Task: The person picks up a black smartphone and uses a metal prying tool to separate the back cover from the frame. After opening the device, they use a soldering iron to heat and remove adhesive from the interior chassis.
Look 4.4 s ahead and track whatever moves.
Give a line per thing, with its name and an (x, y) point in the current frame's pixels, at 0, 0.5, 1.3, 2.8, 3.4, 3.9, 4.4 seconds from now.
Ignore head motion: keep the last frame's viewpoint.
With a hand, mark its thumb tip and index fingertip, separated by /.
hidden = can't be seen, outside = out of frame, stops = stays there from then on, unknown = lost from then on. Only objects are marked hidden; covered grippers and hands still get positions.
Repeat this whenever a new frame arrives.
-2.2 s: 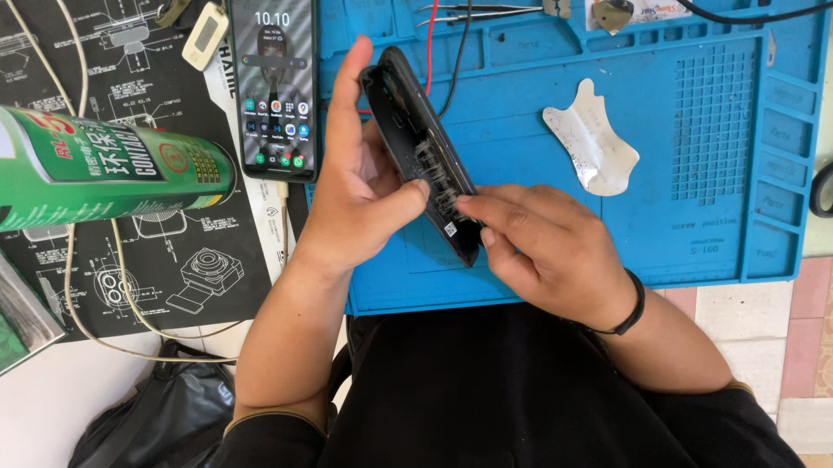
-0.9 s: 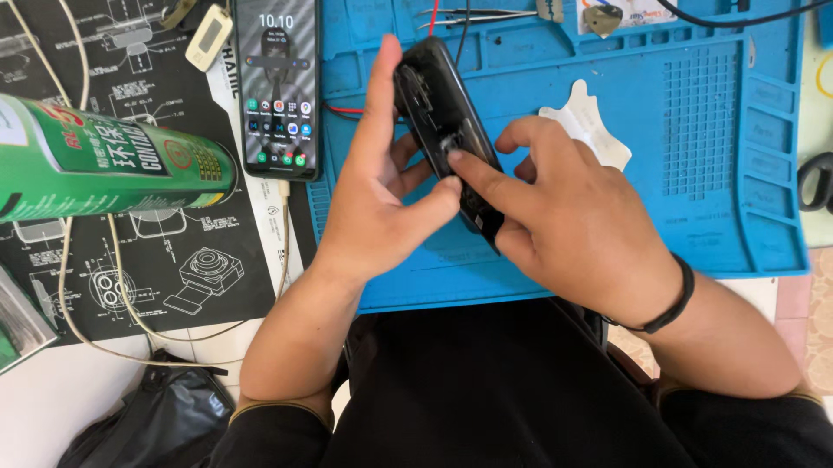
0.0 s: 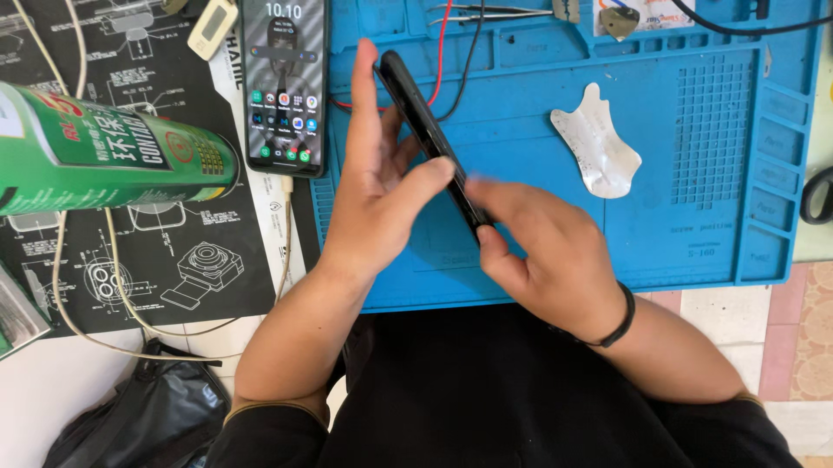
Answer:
black smartphone body: (436, 143) (440, 142) (454, 137) (446, 138) (437, 137) (440, 144) (431, 155)
black phone back cover: (428, 148) (424, 157) (424, 160) (426, 152) (423, 157) (422, 153) (428, 181)
left hand: (446, 167)/(363, 45) (447, 186)/(355, 57) (444, 189)/(360, 59) (452, 183)/(434, 116) (440, 187)/(429, 126) (447, 166)/(399, 111) (415, 160)/(389, 150)
right hand: (484, 225)/(478, 182) (493, 232)/(458, 210) (491, 227)/(455, 213) (483, 230)/(474, 181) (457, 244)/(469, 190) (472, 218)/(477, 186) (465, 219)/(462, 193)

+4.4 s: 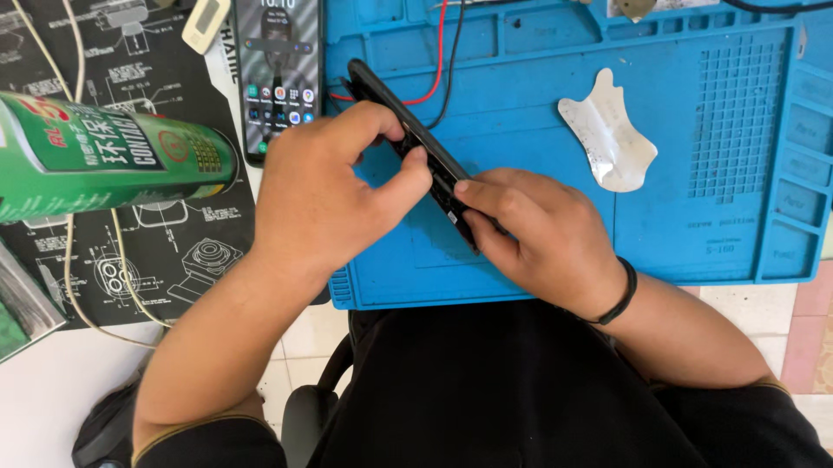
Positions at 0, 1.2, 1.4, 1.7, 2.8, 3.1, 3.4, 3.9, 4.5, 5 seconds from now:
black phone back cover: (429, 175) (411, 176) (413, 177) (412, 180) (405, 182) (407, 182) (408, 182) (407, 186) (397, 185) (407, 187)
flat metal prying tool: (607, 134) (607, 134) (607, 134) (607, 134) (507, 243) (505, 256) (519, 271) (467, 249) (423, 217) (471, 238)
left hand: (416, 153)/(389, 144) (416, 147)/(390, 158) (414, 146)/(385, 159) (414, 151)/(382, 163) (407, 150)/(380, 161) (410, 148)/(382, 162) (412, 150)/(382, 165) (412, 150)/(378, 168) (406, 152)/(368, 171) (410, 141)/(360, 173)
right hand: (469, 213)/(464, 188) (462, 223)/(463, 193) (460, 217)/(459, 190) (525, 217)/(543, 160) (507, 267)/(526, 244) (506, 260)/(504, 231) (510, 267)/(530, 252) (473, 250)/(475, 233) (447, 231)/(432, 199) (474, 241)/(479, 225)

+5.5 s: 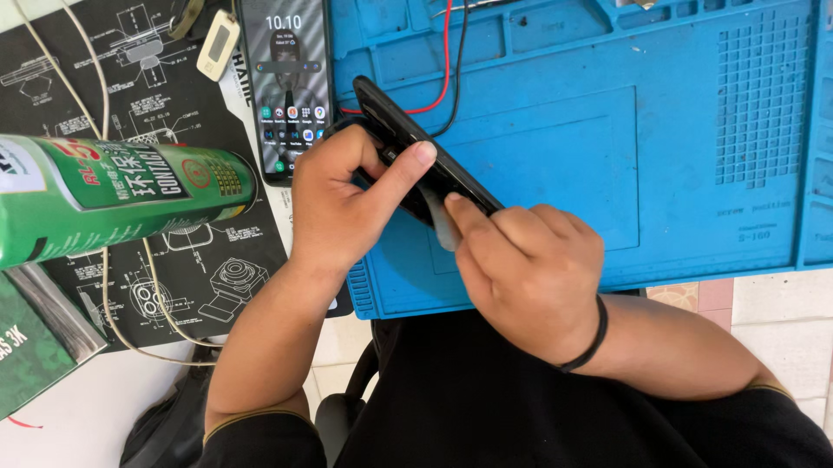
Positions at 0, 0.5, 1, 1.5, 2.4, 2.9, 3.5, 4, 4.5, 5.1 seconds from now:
black smartphone body: (439, 157) (444, 154) (444, 154) (442, 154) (444, 153) (445, 155) (462, 130) stops
black phone back cover: (414, 198) (423, 195) (422, 199) (423, 200) (416, 203) (417, 206) (419, 203) (419, 201) (399, 190) (403, 190)
flat metal prying tool: (441, 218) (520, 240) (475, 233) (496, 245) (448, 227) (459, 246) (535, 176) (622, 161) (623, 171) outside
left hand: (426, 153)/(371, 190) (426, 147)/(369, 187) (430, 151)/(373, 191) (426, 148)/(373, 190) (429, 148)/(366, 192) (435, 151)/(372, 190) (433, 140)/(375, 183) (427, 144)/(382, 171) (420, 212)/(345, 144) (417, 208)/(314, 146)
right hand: (467, 228)/(450, 196) (527, 243)/(528, 225) (483, 241)/(481, 217) (510, 247)/(500, 229) (480, 236)/(462, 208) (485, 239)/(479, 224) (547, 172)/(552, 162) (651, 141)/(673, 95) (647, 194)/(646, 136) (557, 161)/(576, 106)

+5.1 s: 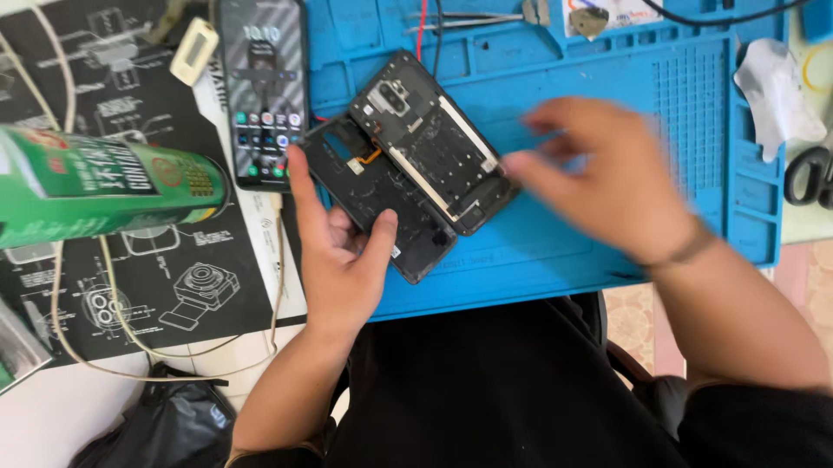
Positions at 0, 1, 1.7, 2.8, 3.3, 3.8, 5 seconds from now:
black smartphone body: (436, 143) (532, 183) stops
black phone back cover: (375, 198) (434, 199) (437, 192) (448, 192) stops
blue soldering-iron-style tool: hidden hidden hidden outside outside (364, 38) (686, 271)
left hand: (388, 217)/(288, 154) (437, 226)/(424, 168) (437, 225)/(412, 174) (449, 233)/(431, 214) (460, 223)/(440, 206) (450, 227)/(433, 215) (433, 233)/(414, 227)
right hand: (519, 174)/(535, 125) (542, 210)/(564, 187) (490, 291)/(499, 286) (551, 174)/(527, 161) unknown

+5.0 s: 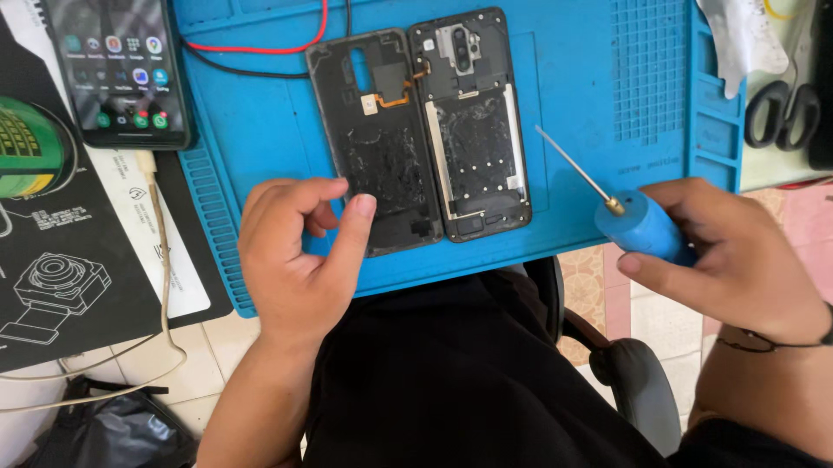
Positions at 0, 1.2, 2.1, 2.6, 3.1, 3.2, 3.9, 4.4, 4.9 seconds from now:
blue soldering-iron-style tool: (644, 227) (650, 199) (581, 217) (574, 220) (650, 229) (648, 237) (633, 235) (634, 237) (627, 246)
left hand: (367, 200)/(342, 192) (361, 212)/(334, 200) (548, 292)/(527, 232) (400, 224)/(365, 231) (401, 234)/(324, 176) (437, 241)/(361, 172) (466, 233)/(389, 166) (467, 239)/(399, 179) (468, 243)/(406, 184)
right hand: (631, 270)/(642, 215) (635, 234)/(639, 178) (559, 251)/(561, 177) (551, 245)/(553, 183) (631, 253)/(651, 197) (634, 255)/(654, 210) (622, 252)/(646, 211) (617, 256)/(639, 216) (611, 264)/(632, 224)

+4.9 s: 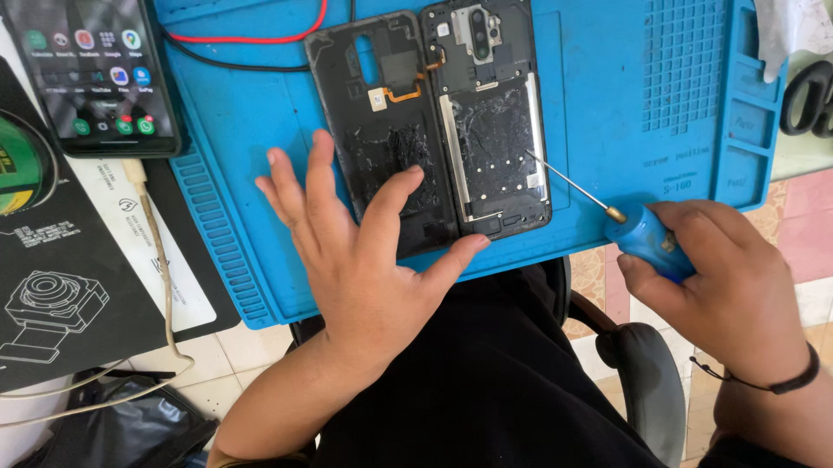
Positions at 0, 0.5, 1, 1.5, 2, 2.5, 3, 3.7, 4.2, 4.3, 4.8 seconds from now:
blue soldering-iron-style tool: (647, 239) (644, 244) (643, 238) (632, 237) (631, 232) (626, 229) (622, 217) (624, 213) (625, 206) (625, 203) (617, 197)
right hand: (627, 255)/(651, 214) (625, 262)/(650, 223) (619, 258)/(650, 215) (612, 256)/(639, 211) (607, 250)/(640, 203) (605, 245)/(637, 199) (601, 236)/(632, 188) (601, 230)/(634, 181) (605, 222)/(640, 171) (605, 221)/(640, 172) (598, 215)/(633, 162)

